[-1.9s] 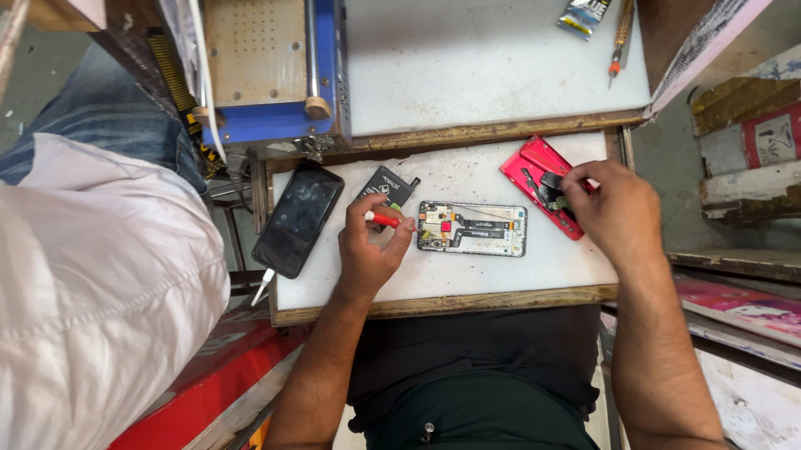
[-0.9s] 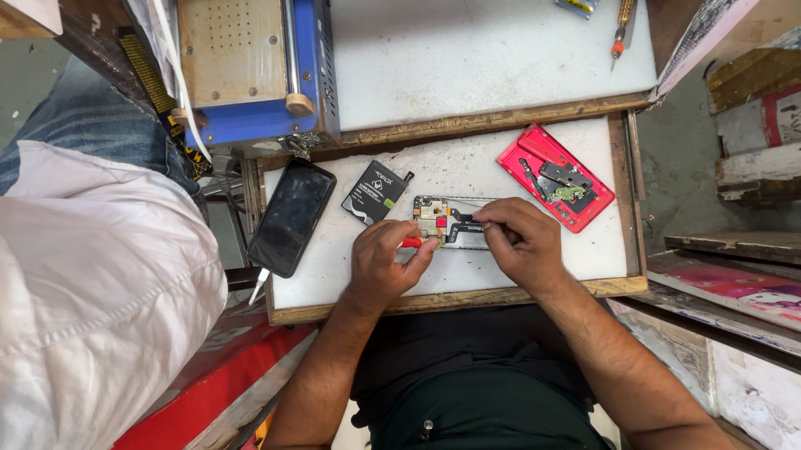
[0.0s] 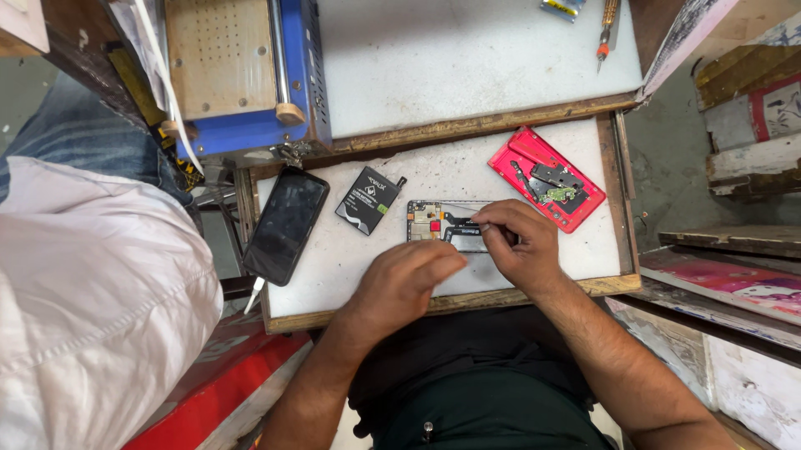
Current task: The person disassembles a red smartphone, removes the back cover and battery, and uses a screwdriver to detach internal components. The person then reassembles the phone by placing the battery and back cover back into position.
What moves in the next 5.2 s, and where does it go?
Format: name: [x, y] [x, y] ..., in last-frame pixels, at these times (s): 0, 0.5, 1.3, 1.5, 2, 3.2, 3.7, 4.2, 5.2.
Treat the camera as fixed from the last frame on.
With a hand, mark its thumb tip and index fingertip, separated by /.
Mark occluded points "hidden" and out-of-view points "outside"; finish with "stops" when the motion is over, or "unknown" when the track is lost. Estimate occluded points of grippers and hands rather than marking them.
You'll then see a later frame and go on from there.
small red screwdriver: hidden hidden hidden hidden hidden hidden hidden [376, 237] [346, 233]
left hand: [437, 265]/[452, 256] [439, 255]/[429, 238] [441, 258]/[450, 245] [441, 254]/[439, 234] [441, 260]/[450, 238] [436, 255]/[451, 232] [440, 251]/[435, 226] [399, 233]/[376, 218] [361, 224]/[338, 217]
right hand: [489, 225]/[480, 217] [488, 226]/[479, 219] [484, 230]/[474, 221] [486, 230]/[475, 221] [477, 239]/[464, 230] [455, 248]/[450, 235] [454, 248]/[447, 235] [446, 255]/[446, 244] [456, 256]/[450, 245]

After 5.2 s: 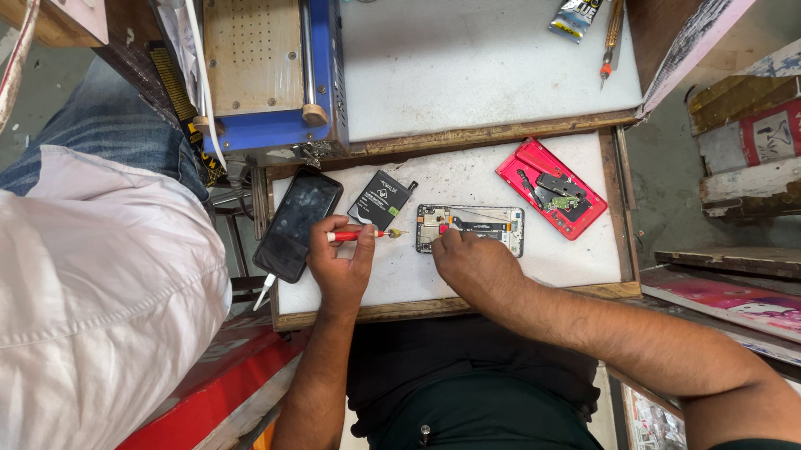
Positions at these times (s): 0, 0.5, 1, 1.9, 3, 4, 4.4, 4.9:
left hand: [369, 227]/[347, 220] [367, 229]/[345, 221] [365, 228]/[343, 220] [367, 221]/[351, 220] [456, 269]/[436, 228] [438, 216]/[430, 178] stops
right hand: [461, 262]/[455, 251] [454, 259]/[450, 250] [455, 255]/[450, 243] [528, 204]/[520, 194] [474, 239]/[468, 201] [487, 230]/[481, 215] [476, 235]/[476, 221] [478, 232]/[477, 210]

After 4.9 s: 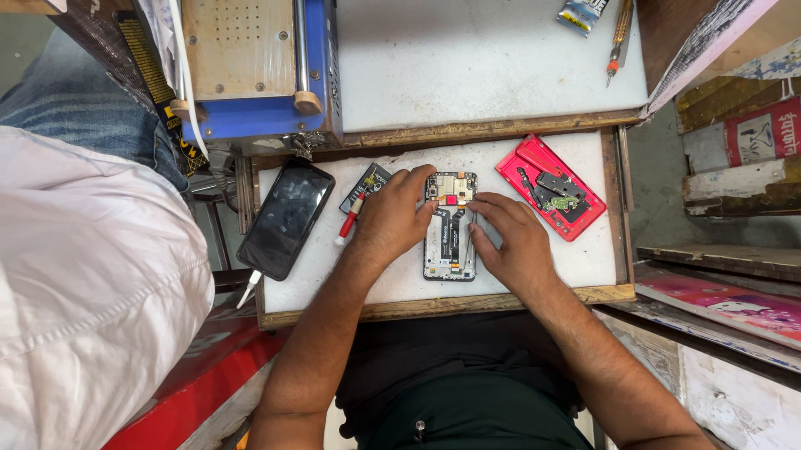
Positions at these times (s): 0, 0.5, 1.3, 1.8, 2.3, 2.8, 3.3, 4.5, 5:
opened smartphone chassis: [449, 226] [450, 227] [452, 230] [454, 230] [457, 232] [458, 233] [455, 227] [457, 210] [452, 214]
left hand: [434, 207]/[429, 168] [432, 206]/[428, 168] [441, 215]/[431, 172] [445, 216]/[436, 174] [448, 222]/[444, 179] [446, 219]/[442, 177] [443, 197]/[440, 159] [381, 163]/[378, 153] [290, 156]/[284, 151]
right hand: [473, 229]/[473, 206] [469, 228]/[468, 204] [493, 220]/[498, 182] [495, 215]/[511, 172] [477, 230]/[489, 173] [478, 230]/[487, 175] [471, 235]/[491, 166] [459, 196]/[478, 149] [454, 205]/[473, 152]

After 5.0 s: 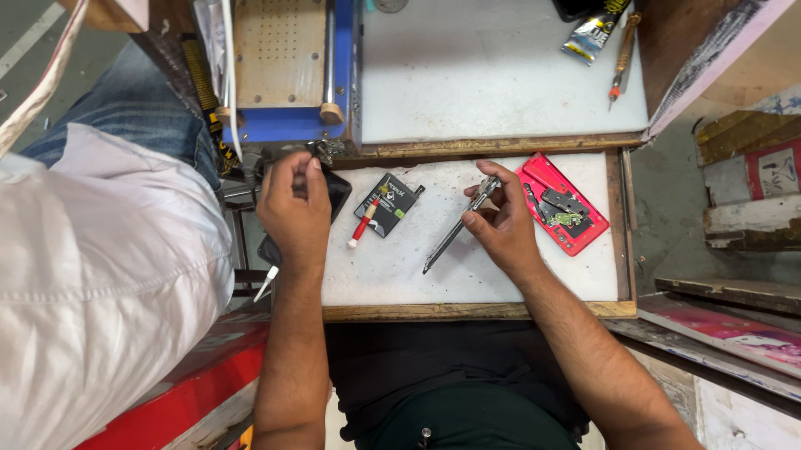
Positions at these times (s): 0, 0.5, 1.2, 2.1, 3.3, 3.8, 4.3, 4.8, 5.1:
left hand: [314, 163]/[308, 158] [323, 159]/[309, 158] [323, 150]/[315, 143] [323, 147]/[316, 144] [314, 153]/[307, 156] [357, 170]/[356, 162] [458, 221]/[457, 207] stops

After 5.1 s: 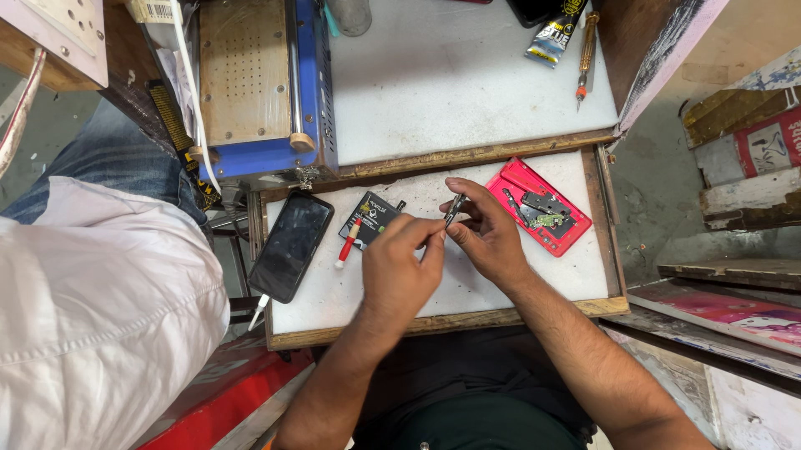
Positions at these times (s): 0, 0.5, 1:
opened smartphone chassis: [447, 221] [441, 230] [432, 248]

